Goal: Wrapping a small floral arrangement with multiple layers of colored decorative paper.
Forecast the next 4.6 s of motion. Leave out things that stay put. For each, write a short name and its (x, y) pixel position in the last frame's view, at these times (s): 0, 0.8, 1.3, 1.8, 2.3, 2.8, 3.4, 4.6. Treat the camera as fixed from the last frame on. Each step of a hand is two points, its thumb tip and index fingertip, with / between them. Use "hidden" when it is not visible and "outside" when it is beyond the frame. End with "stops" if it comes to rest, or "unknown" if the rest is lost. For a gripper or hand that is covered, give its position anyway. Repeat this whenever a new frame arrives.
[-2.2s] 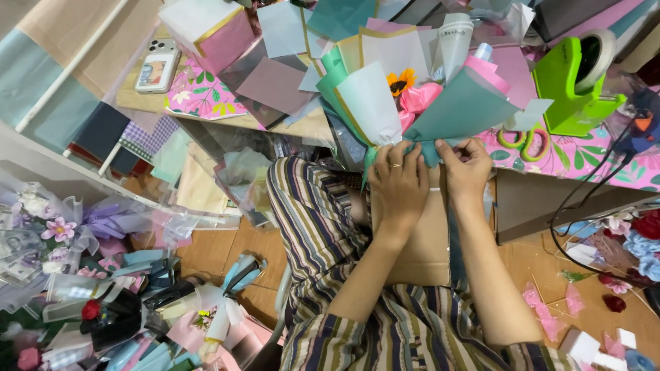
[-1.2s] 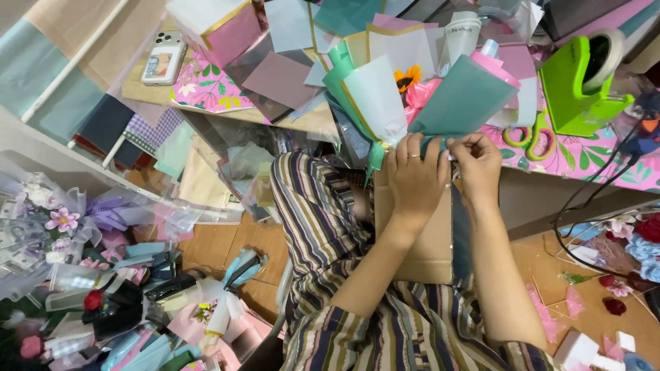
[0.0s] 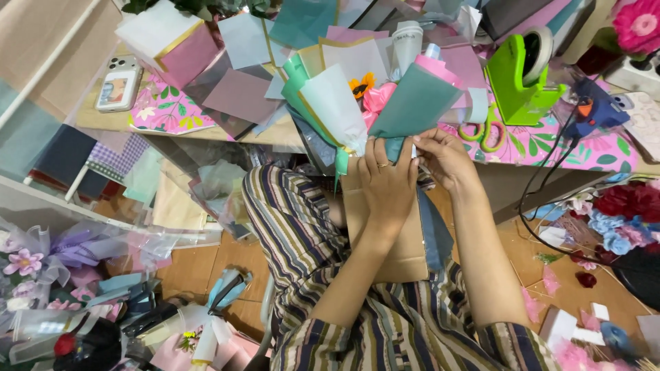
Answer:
strip of clear tape: hidden hidden hidden (565, 78) (535, 126) (534, 143) (396, 169) (408, 148)
left hand: (418, 158)/(410, 136) (415, 161)/(409, 134) (417, 161)/(410, 134) (418, 163)/(410, 137) (419, 162)/(412, 137) (414, 165)/(407, 138) (402, 171)/(386, 149) (389, 154)/(372, 154)
right hand: (414, 139)/(419, 138) (532, 96)/(536, 86) (544, 77)/(557, 68) (581, 73)/(594, 59) (546, 126)/(552, 122) (546, 142)/(547, 143) (403, 170)/(413, 177) (444, 153)/(444, 134)

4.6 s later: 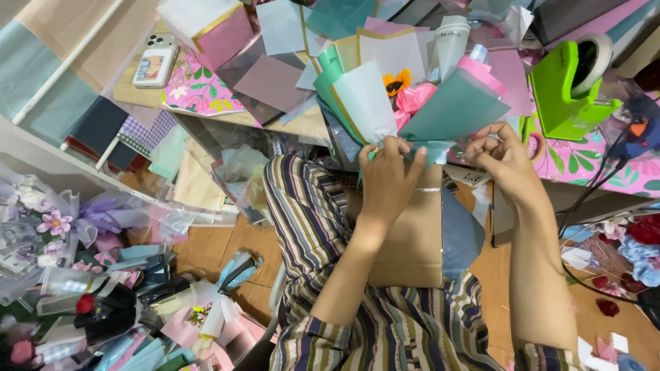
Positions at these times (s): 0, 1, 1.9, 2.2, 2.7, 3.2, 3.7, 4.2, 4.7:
wrapped bouquet on cardboard base: (405, 147) (403, 150) (402, 147) (404, 146) (400, 147) (396, 147) (397, 149) (396, 148) (391, 147)
strip of clear tape: (441, 147) (425, 145) (425, 144) (427, 142) (416, 149) hidden hidden hidden hidden
left hand: (422, 151)/(404, 150) (405, 146)/(404, 153) (404, 147)/(399, 153) (404, 149)/(399, 152) (399, 148)/(394, 153) (401, 146)/(391, 149) (392, 146)/(384, 147) (384, 149)/(380, 153) (383, 149)/(376, 151)
right hand: (477, 156)/(480, 136) (447, 143)/(470, 126) (444, 142)/(456, 132) (447, 141)/(450, 134) (439, 160)/(431, 156) (412, 164)/(408, 150) (415, 168)/(407, 148) (414, 169)/(405, 147) (406, 171)/(388, 147)

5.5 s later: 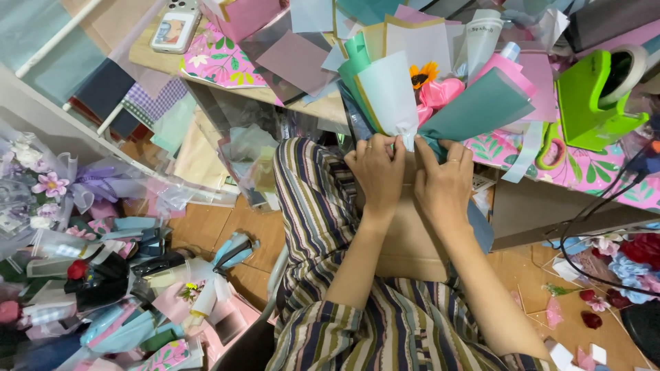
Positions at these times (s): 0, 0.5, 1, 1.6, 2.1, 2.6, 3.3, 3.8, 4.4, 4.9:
dark blue gold-edged paper sheet: (481, 226) (481, 226) (481, 226) (471, 230) (493, 219) (452, 192) (439, 198) (446, 207) (437, 215) (451, 216)
left hand: (402, 139)/(395, 142) (399, 138)/(375, 135) (400, 137)/(377, 131) (350, 169)/(346, 160) (358, 170)/(364, 162) (449, 239)/(447, 201) (420, 215)/(434, 203) (417, 218)/(437, 205) (412, 212)/(431, 203) (415, 227)/(437, 214)
right hand: (431, 168)/(415, 137) (430, 166)/(414, 138) (430, 151)/(410, 132) (478, 198)/(473, 189) (495, 217)/(501, 214) (433, 249)/(442, 227) (441, 244)/(470, 190) (442, 249)/(458, 195) (476, 236)/(452, 196) (457, 236)/(455, 204)

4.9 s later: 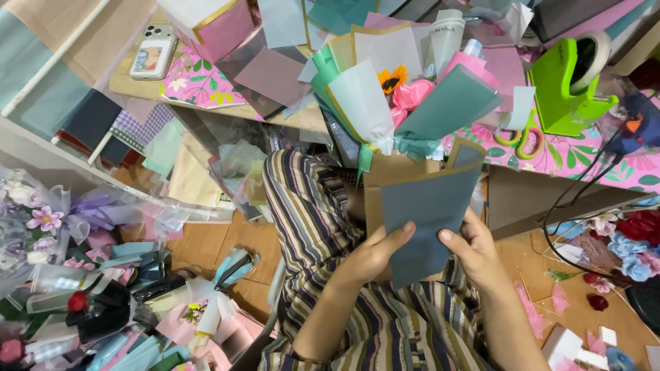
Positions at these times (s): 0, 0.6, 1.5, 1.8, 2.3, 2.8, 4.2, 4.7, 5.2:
dark blue gold-edged paper sheet: (427, 216) (421, 216) (433, 191) (438, 191) (449, 187) (441, 187) (449, 187) (435, 208) (422, 246)
left hand: (400, 229)/(421, 214) (416, 212)/(412, 197) (433, 227)/(416, 200) (424, 224)/(418, 211) (427, 222)/(424, 209) (427, 224)/(424, 209) (423, 219)/(420, 206) (392, 224)/(386, 217) (390, 243)/(388, 240)
right hand: (444, 234)/(439, 203) (425, 242)/(424, 236) (430, 228)/(434, 210) (432, 226)/(438, 214) (431, 224)/(436, 211) (431, 221)/(437, 211) (432, 228)/(434, 212) (478, 229)/(502, 170) (451, 251)/(462, 265)

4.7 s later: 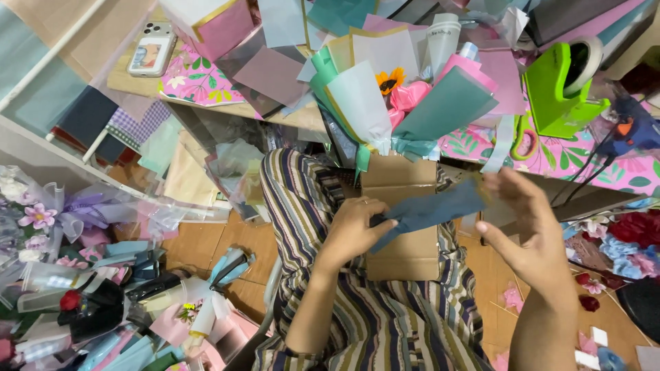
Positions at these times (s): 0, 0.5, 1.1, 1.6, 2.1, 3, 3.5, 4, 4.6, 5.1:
wrapped bouquet on cardboard base: (397, 141) (397, 141) (397, 141) (397, 141) (391, 145) (438, 133) (419, 147) stops
teal wrapping paper sheet: (445, 107) (445, 107) (445, 107) (445, 107) (437, 110) (496, 153) (463, 181) stops
dark blue gold-edged paper sheet: (435, 208) (421, 246) (425, 248) (383, 208) (249, 178) (265, 167) (459, 112) (450, 96) stops
left hand: (392, 224)/(386, 217) (390, 244)/(388, 240) (383, 250)/(379, 247) (345, 222)/(346, 209) (263, 201)/(257, 189) (281, 193)/(275, 186) (414, 139)/(405, 129) (414, 133)/(407, 123) stops
right hand: (478, 230)/(503, 171) (450, 252)/(462, 266) (456, 253)/(435, 223) (462, 197)/(460, 180) (412, 182)/(415, 170) (416, 183)/(421, 178) (388, 184)/(389, 180) (391, 179)/(392, 180) (509, 115)/(513, 91) (498, 101)/(498, 72)

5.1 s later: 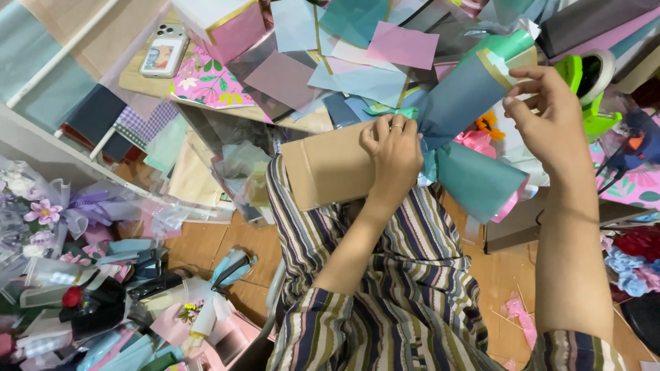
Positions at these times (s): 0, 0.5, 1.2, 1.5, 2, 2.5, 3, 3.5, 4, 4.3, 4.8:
wrapped bouquet on cardboard base: (425, 150) (430, 152) (431, 153) (430, 152) (435, 154) (433, 155) (435, 155) (438, 156) stops
teal wrapping paper sheet: (476, 179) (479, 179) (482, 181) (487, 181) (488, 182) (487, 181) (488, 184) (487, 186) (487, 191) stops
dark blue gold-edged paper sheet: (460, 99) (467, 102) (469, 106) (471, 107) (473, 104) (472, 104) (472, 105) (475, 108) (474, 113) (477, 115) (477, 120)
left hand: (419, 133)/(415, 125) (423, 135)/(414, 122) (425, 140)/(429, 120) (438, 139)/(430, 127) (440, 155)/(434, 132) (434, 149)/(434, 135) (441, 148)/(438, 139) (440, 148)/(437, 147) (440, 152)/(440, 140) (440, 154)/(441, 139) (440, 155)/(440, 145)
right hand: (511, 104)/(513, 74) (516, 103)/(519, 101) (519, 103)/(522, 101) (520, 103)/(524, 100) (519, 104)/(522, 102) (521, 105)/(524, 103) (520, 106)/(524, 105) (521, 107)/(522, 107) (553, 107)/(554, 102) (600, 112)/(602, 102) (523, 132)/(522, 135)

